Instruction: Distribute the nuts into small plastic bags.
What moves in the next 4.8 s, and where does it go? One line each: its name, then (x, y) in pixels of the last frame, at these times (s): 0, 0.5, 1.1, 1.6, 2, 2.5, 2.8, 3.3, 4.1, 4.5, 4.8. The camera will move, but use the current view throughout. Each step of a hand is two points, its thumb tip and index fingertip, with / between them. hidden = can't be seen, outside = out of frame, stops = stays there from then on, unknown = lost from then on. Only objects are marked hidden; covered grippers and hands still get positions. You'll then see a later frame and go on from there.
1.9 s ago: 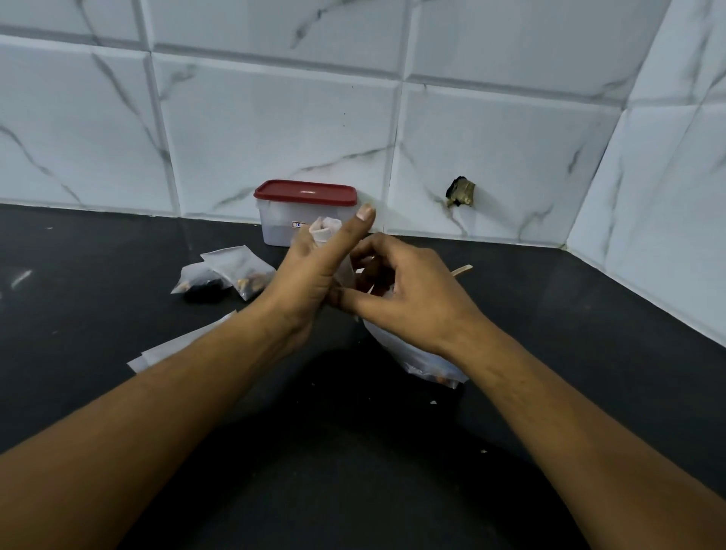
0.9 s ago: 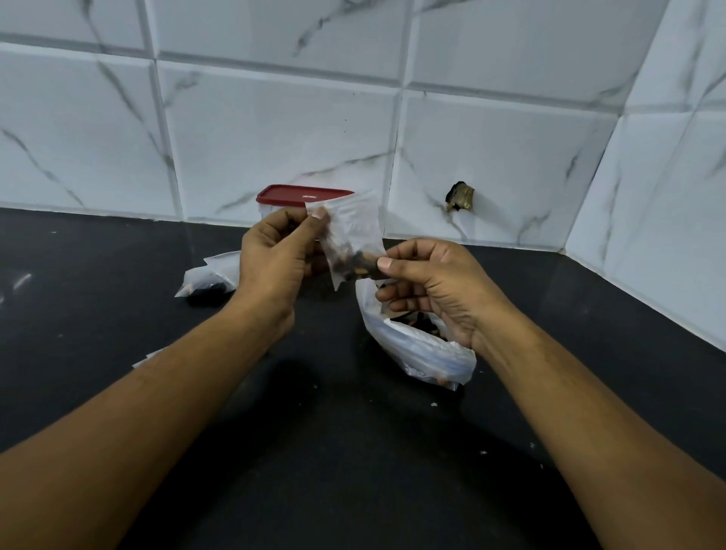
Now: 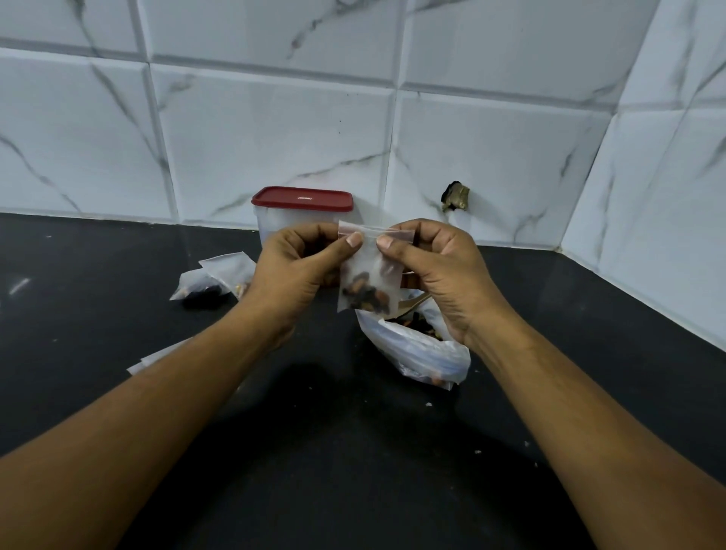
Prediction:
small zip bag of nuts: (372, 270) (370, 272) (369, 272) (370, 274) (363, 270) (359, 275) stops

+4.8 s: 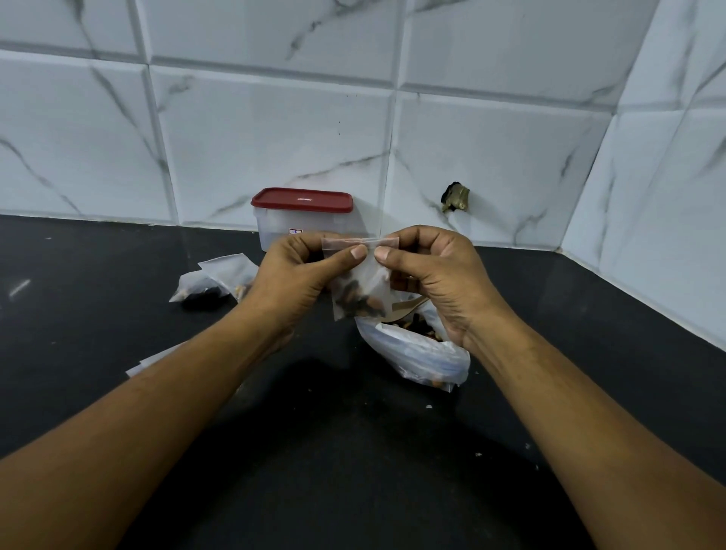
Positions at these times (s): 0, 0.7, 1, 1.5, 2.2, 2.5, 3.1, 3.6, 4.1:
small zip bag of nuts: (362, 278) (364, 273) (366, 274) (363, 279) (366, 267) (332, 268) (220, 276) (210, 287) (199, 276)
small clear zip bag: (158, 357) (158, 357) (158, 357) (158, 357) (158, 357) (158, 357) (158, 357) (158, 357) (219, 374)
left hand: (355, 254)/(361, 249) (350, 247)/(357, 245) (350, 245)/(356, 245) (360, 254)/(360, 251) (342, 241)/(338, 230) (312, 241)/(330, 234) (233, 253)/(247, 242) (223, 252)/(234, 248) (241, 219)/(248, 221)
right hand: (376, 256)/(382, 250) (381, 255)/(388, 250) (382, 251)/(387, 246) (374, 256)/(375, 254) (397, 243)/(393, 243) (392, 248)/(393, 232) (291, 320)/(282, 303) (256, 356)/(250, 349) (257, 356)/(267, 347)

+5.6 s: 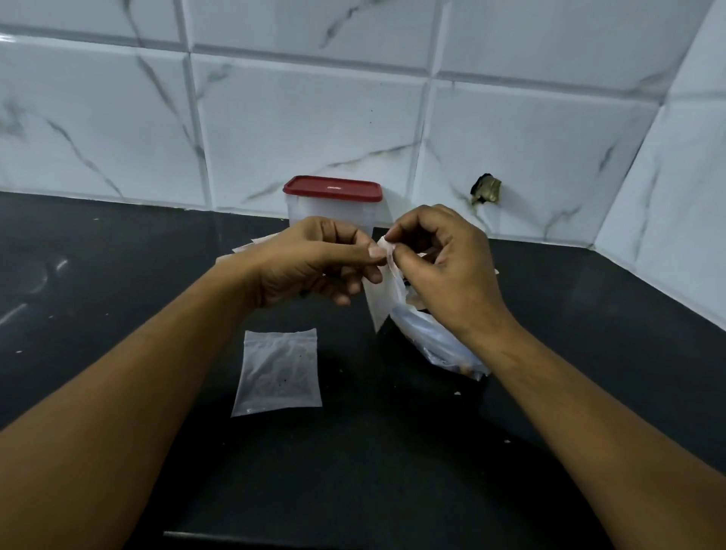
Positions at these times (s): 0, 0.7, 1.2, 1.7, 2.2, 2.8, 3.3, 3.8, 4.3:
small clear zip bag: (383, 286) (371, 277) (383, 261) (381, 257) (372, 268) (367, 255) (361, 275) (358, 281) (362, 292)
left hand: (381, 256)/(380, 265) (376, 245)/(376, 254) (373, 240)/(376, 248) (385, 242)/(380, 244) (368, 244)/(372, 246) (386, 215)/(401, 240) (389, 213)/(413, 262) (393, 227)/(411, 270) (402, 246)/(402, 285)
right hand: (393, 246)/(390, 241) (379, 248)/(383, 249) (405, 241)/(402, 251) (387, 253)/(391, 245) (404, 256)/(385, 260) (391, 240)/(386, 240) (393, 246)/(389, 254) (371, 258)/(356, 260) (394, 228)/(351, 279)

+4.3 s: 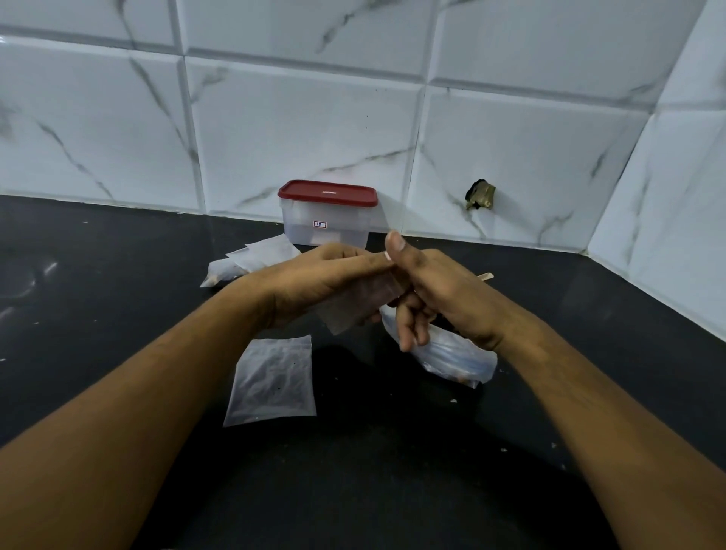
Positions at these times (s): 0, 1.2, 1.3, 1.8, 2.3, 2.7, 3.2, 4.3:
small clear zip bag: (357, 298) (364, 285) (362, 287) (365, 280) (371, 304) (372, 292) (371, 292) (390, 336)
wooden spoon: (483, 278) (483, 278) (483, 278) (483, 278) (445, 290) (431, 274) (453, 271) (453, 291)
left hand: (398, 253)/(398, 291) (399, 267)/(384, 289) (396, 281)/(393, 286) (395, 282)/(394, 277) (400, 299)/(403, 306) (394, 287)/(400, 289) (402, 274)/(403, 287) (415, 337)/(431, 342)
right hand: (390, 235)/(346, 286) (425, 204)/(373, 285) (426, 206)/(378, 287) (449, 208)/(436, 231) (460, 250)/(466, 266) (439, 261)/(436, 250) (469, 248)/(459, 249) (456, 269)/(447, 259)

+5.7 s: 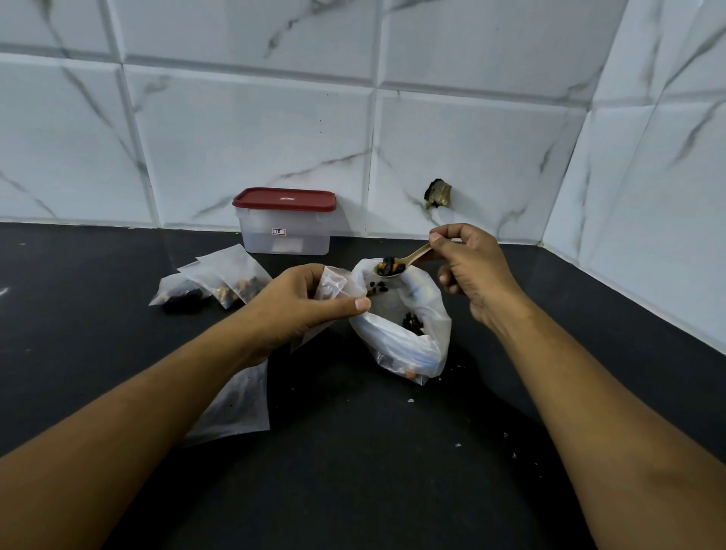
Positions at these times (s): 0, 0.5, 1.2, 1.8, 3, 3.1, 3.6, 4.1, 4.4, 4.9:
wooden spoon: (411, 257) (378, 261) (354, 252) (397, 245) (401, 296) (403, 295) (401, 296) (411, 286) (413, 280) (406, 259)
left hand: (364, 306)/(360, 285) (368, 308)/(358, 282) (360, 302)/(357, 287) (355, 291)/(350, 278) (359, 303)/(359, 291) (359, 302)/(360, 290) (361, 303)/(361, 291) (360, 302)/(360, 291) (364, 303)/(361, 292) (369, 304)/(361, 284)
right hand: (434, 238)/(433, 238) (399, 235)/(401, 237) (370, 247)/(364, 233) (423, 221)/(419, 220) (413, 268)/(402, 268) (418, 268)/(406, 268) (408, 269)/(395, 269) (432, 267)/(416, 264) (438, 265)/(424, 262) (434, 243)/(423, 243)

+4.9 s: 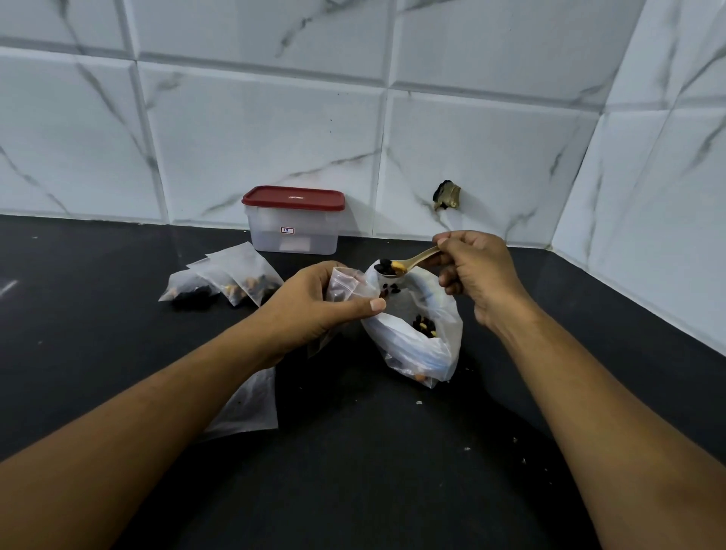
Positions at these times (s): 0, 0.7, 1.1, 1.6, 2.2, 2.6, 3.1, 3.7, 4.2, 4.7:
small clear zip bag: (341, 303) (344, 308) (338, 307) (336, 304) (335, 302) (334, 303) (336, 302) (350, 317) stops
wooden spoon: (415, 260) (361, 265) (367, 253) (375, 249) (369, 269) (370, 253) (418, 254) (432, 275) (425, 279) (430, 292)
left hand: (379, 304)/(370, 284) (380, 308)/(369, 286) (373, 302)/(364, 285) (371, 295)/(361, 277) (369, 292)/(359, 272) (370, 292)/(362, 281) (373, 289)/(363, 274) (382, 308)/(381, 305) stops
right hand: (444, 245)/(433, 245) (370, 251)/(369, 235) (394, 241)/(381, 228) (403, 230)/(396, 222) (391, 256)/(379, 253) (400, 230)/(392, 229) (442, 221)/(441, 222) (447, 238)/(435, 243) (438, 237)/(428, 245) (434, 247)/(423, 254)

